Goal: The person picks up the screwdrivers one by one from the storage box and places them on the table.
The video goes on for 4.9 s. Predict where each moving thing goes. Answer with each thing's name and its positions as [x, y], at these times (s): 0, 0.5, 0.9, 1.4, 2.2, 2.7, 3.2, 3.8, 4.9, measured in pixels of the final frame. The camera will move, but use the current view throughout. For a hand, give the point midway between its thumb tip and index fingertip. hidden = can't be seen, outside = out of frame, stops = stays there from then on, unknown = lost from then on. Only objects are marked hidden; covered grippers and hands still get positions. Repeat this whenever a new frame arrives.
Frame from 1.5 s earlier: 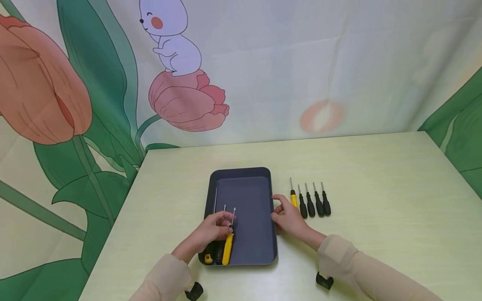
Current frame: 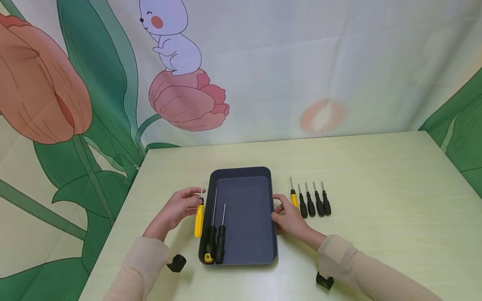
yellow-handled screwdriver: [200, 211] [192, 214] [189, 222] [192, 225] stops
left hand: [203, 190] [194, 195] [192, 201] [195, 205] [196, 207] [196, 207] [196, 207] [195, 207] [192, 202]

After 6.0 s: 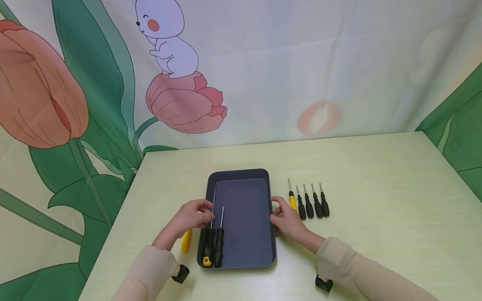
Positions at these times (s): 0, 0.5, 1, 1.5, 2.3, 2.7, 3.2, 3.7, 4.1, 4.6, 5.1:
black-handled screwdriver: [220, 237] [220, 237] [220, 237] [220, 237] [221, 236] [222, 237] [220, 233] [212, 223] [203, 216] [192, 213] [180, 216]
left hand: [211, 205] [219, 214] [221, 220] [221, 220] [223, 219] [224, 219] [222, 215] [213, 205] [204, 198] [194, 196] [184, 199]

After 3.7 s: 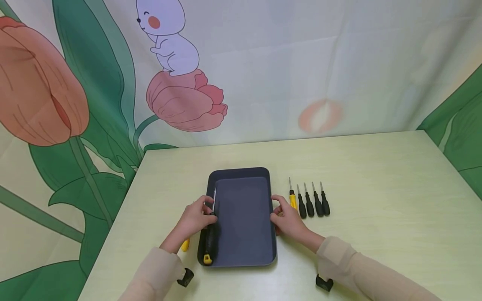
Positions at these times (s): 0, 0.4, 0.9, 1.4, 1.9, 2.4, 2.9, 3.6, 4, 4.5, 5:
black-handled screwdriver: [212, 222] [203, 214] [192, 211] [180, 214] [176, 218] [174, 222] [174, 225] stops
left hand: [213, 203] [205, 197] [194, 194] [185, 197] [181, 201] [180, 205] stops

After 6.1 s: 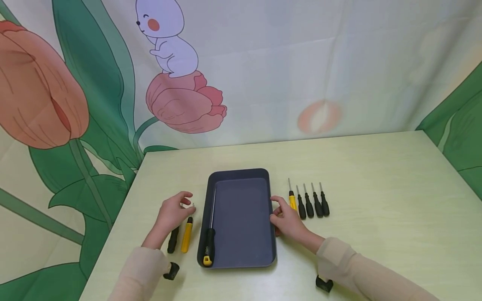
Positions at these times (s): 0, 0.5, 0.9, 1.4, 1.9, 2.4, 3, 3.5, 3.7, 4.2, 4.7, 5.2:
long black screwdriver with yellow end: [212, 228] [212, 228] [212, 228] [212, 228] [212, 228] [212, 229] [213, 228] [216, 229] [215, 228] [223, 226] [224, 224] [222, 219]
left hand: [194, 196] [207, 202] [213, 209] [217, 216] [218, 224] [217, 227] [217, 227] [218, 229] [217, 229] [219, 223] [218, 221] [217, 216]

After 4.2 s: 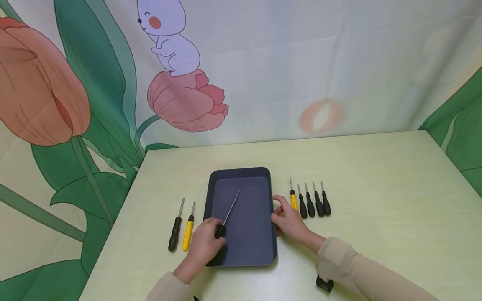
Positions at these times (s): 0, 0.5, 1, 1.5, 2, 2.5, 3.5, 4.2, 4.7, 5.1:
long black screwdriver with yellow end: [224, 225] [224, 223] [223, 217] [212, 209] [196, 204] [181, 204] [167, 213] [166, 218] stops
left hand: [220, 222] [219, 220] [217, 215] [207, 208] [193, 204] [182, 203] [168, 209] [169, 214] stops

